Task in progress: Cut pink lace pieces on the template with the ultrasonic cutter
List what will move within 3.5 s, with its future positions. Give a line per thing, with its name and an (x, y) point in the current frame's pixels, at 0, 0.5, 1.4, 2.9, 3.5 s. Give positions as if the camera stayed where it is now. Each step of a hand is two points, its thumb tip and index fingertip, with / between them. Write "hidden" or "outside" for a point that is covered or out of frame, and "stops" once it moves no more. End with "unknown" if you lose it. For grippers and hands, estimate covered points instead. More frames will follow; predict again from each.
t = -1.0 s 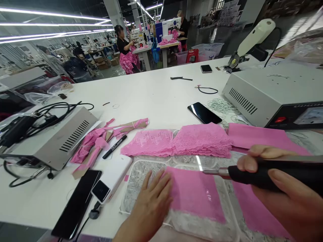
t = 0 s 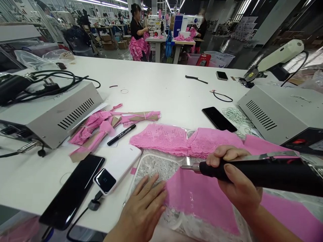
black handheld ultrasonic cutter: (265, 172) (258, 178) (238, 187) (279, 190) (303, 185)
left hand: (160, 202)/(169, 194) (153, 215)/(165, 206) (151, 219)/(164, 209) (152, 217)/(162, 204) (155, 214)/(164, 198)
right hand: (223, 160)/(226, 160) (222, 168)/(223, 165) (209, 178)/(211, 173) (236, 176)/(234, 170) (251, 170)/(252, 165)

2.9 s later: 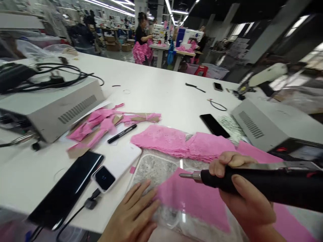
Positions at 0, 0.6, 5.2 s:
black handheld ultrasonic cutter: (270, 184) (288, 182) outside
left hand: (150, 215)/(161, 202) (153, 212)/(163, 197) (198, 213)/(213, 208)
right hand: (234, 173)/(232, 168) (246, 170)/(247, 166) outside

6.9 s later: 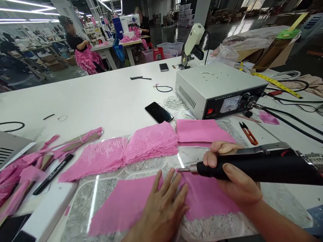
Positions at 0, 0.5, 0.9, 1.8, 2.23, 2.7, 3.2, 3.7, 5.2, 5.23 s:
black handheld ultrasonic cutter: (257, 167) (250, 163) (272, 164) outside outside outside outside hidden outside outside
left hand: (184, 202)/(189, 185) (186, 203)/(189, 185) (181, 199)/(189, 185) (218, 196)/(227, 183) (217, 196)/(225, 179) (218, 197)/(225, 179) (215, 193)/(225, 178) (217, 191)/(228, 177) (218, 195)/(225, 177) (218, 195)/(225, 177)
right hand: (224, 163)/(222, 154) (220, 161)/(219, 153) (234, 158)/(234, 149) outside outside (316, 169)/(315, 158) outside outside outside outside

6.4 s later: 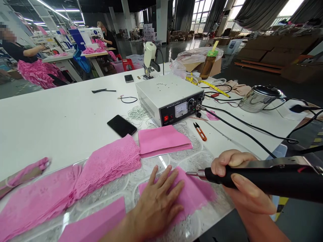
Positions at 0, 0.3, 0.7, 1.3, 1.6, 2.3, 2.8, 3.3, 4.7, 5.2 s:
black handheld ultrasonic cutter: (267, 179) (254, 181) (223, 180) (196, 185) (187, 189) (153, 225) (143, 226) outside outside outside
left hand: (180, 205)/(185, 183) (171, 212)/(176, 188) (140, 231)/(146, 203) (147, 234)/(150, 206) (147, 235)/(150, 207) outside/(145, 231) outside/(149, 237) outside outside outside
right hand: (234, 173)/(234, 166) (236, 172)/(236, 163) (210, 171)/(210, 162) (198, 173)/(199, 165) (187, 178)/(187, 169) (169, 200)/(172, 189) (161, 200)/(163, 192) (176, 220)/(175, 208) (181, 236)/(178, 227) (178, 231)/(175, 222)

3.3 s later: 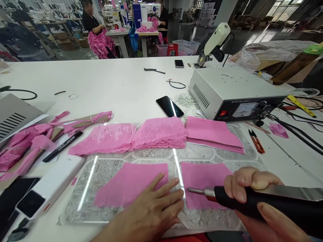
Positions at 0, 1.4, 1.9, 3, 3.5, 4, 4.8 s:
black handheld ultrasonic cutter: (278, 206) outside (309, 233) outside outside (260, 181) (260, 181)
pink lace piece: (209, 185) (209, 185) (209, 185) (210, 183) (206, 186) (165, 184) (146, 188)
left hand: (180, 218)/(185, 204) (182, 223)/(189, 211) (183, 227)/(189, 212) (216, 173)/(216, 179) (244, 185)/(245, 189) (143, 179)/(154, 175) (105, 190)/(107, 199)
right hand: (259, 197)/(255, 187) (267, 211)/(265, 202) (259, 206)/(258, 198) outside outside (216, 196)/(212, 190) (173, 211)/(165, 208)

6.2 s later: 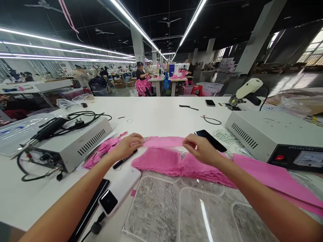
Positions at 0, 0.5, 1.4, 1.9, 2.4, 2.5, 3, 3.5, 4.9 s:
pink lace piece: (164, 143) (162, 156) (155, 154) stops
pink lace piece: (164, 141) (162, 155) (156, 153) stops
pink lace piece: (204, 167) (204, 167) (204, 167) (205, 160) (201, 157) (202, 159) (197, 222) stops
left hand: (144, 144)/(144, 147) (167, 165)/(168, 167) (192, 167)/(188, 168) (186, 162)/(191, 167) (181, 160)/(185, 164) (179, 164)/(184, 168) (158, 216)/(156, 224) (187, 171)/(185, 175) (187, 166)/(188, 166)
right hand: (185, 145)/(185, 149) (207, 160)/(201, 160) (214, 165)/(206, 164) (203, 170)/(201, 166) (218, 161)/(212, 160) (225, 167)/(218, 167) (231, 235)/(220, 238) (194, 169)/(192, 173) (196, 164)/(196, 170)

